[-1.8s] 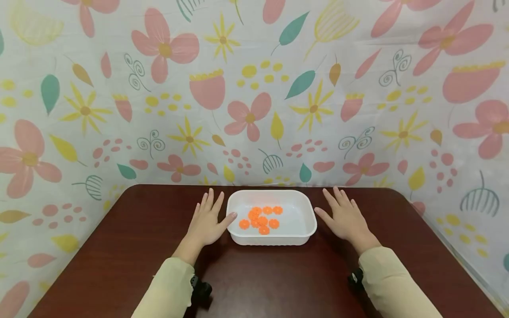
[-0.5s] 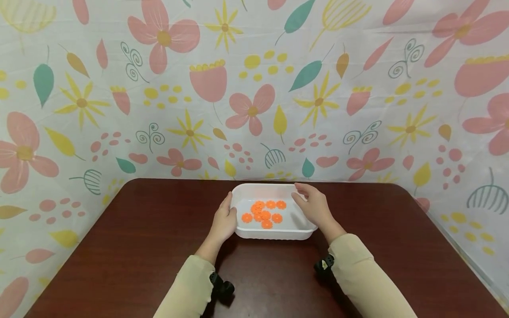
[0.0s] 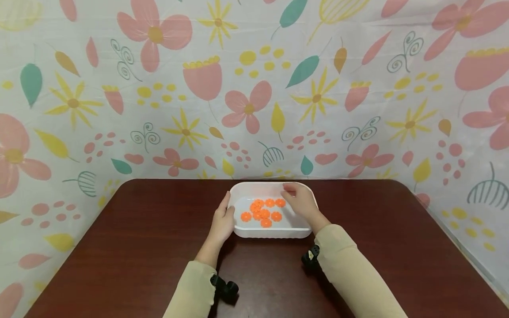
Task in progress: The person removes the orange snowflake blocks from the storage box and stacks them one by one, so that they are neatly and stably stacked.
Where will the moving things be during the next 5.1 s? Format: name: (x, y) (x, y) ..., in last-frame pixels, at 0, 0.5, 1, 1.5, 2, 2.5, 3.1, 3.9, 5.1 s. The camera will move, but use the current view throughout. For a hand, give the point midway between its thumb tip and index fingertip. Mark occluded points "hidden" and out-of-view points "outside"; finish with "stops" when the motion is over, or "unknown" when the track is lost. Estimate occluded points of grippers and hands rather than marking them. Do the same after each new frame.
orange snowflake block: (280, 202) (280, 202) (280, 205) (280, 207) (279, 211) (279, 209) (281, 208) (281, 197) (299, 190)
right hand: (291, 189) (289, 197) (288, 203) (289, 209) (289, 212) (290, 209) (291, 205) (291, 195) (311, 186)

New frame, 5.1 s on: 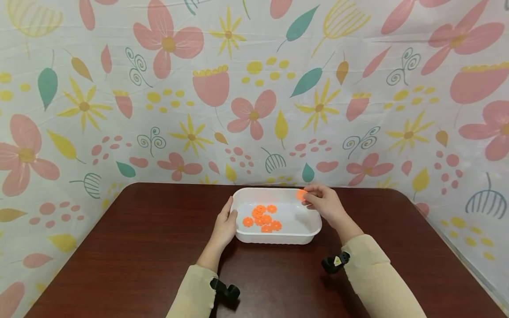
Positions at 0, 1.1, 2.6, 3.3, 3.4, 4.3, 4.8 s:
orange snowflake block: (301, 195) (330, 204) (344, 213) (344, 218) (344, 219) stops
right hand: (312, 192) (341, 203) (357, 212) (358, 216) stops

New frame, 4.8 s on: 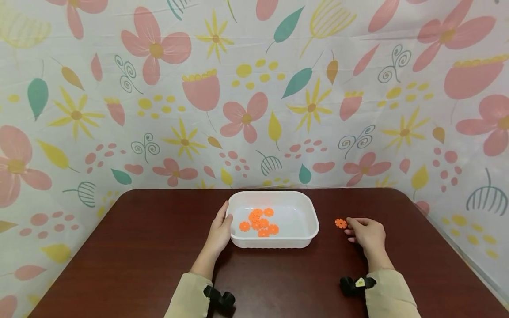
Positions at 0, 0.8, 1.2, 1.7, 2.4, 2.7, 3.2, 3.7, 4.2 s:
right hand: (357, 218) (351, 207) (339, 202) (328, 195) (307, 194) (296, 197) (282, 203) (279, 213) (280, 217)

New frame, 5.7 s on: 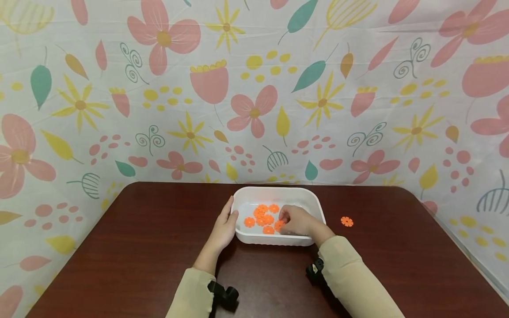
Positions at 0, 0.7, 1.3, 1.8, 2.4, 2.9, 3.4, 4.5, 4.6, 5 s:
orange snowflake block: (279, 225) (280, 219) (282, 208) (288, 206) (301, 201) (309, 199) (317, 201) (331, 205) (332, 206) (338, 206)
right hand: (289, 226) (289, 214) (291, 206) (298, 203) (311, 199) (320, 196) (328, 198) (343, 202) (344, 203) (350, 205)

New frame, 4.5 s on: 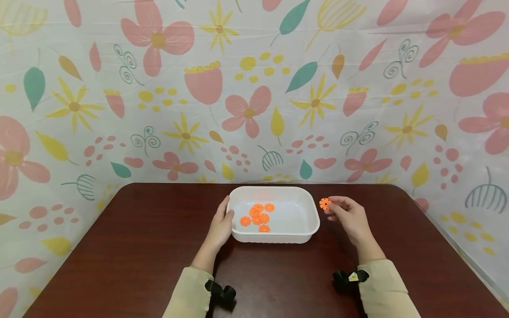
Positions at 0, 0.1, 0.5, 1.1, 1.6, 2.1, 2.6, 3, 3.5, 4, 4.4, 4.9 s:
orange snowflake block: (324, 203) (326, 204) (332, 204) (338, 208) (342, 213) (342, 215) stops
right hand: (336, 200) (338, 201) (344, 203) (350, 206) (356, 209) (357, 212) (357, 213) (357, 215) (357, 216) (357, 215) (357, 210) (346, 201)

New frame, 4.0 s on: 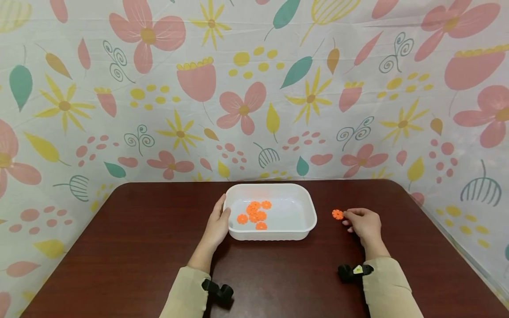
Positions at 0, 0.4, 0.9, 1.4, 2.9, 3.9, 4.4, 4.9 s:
right hand: (354, 211) (353, 206) (342, 197) (327, 187) (278, 195) (269, 218) (270, 221) (270, 223)

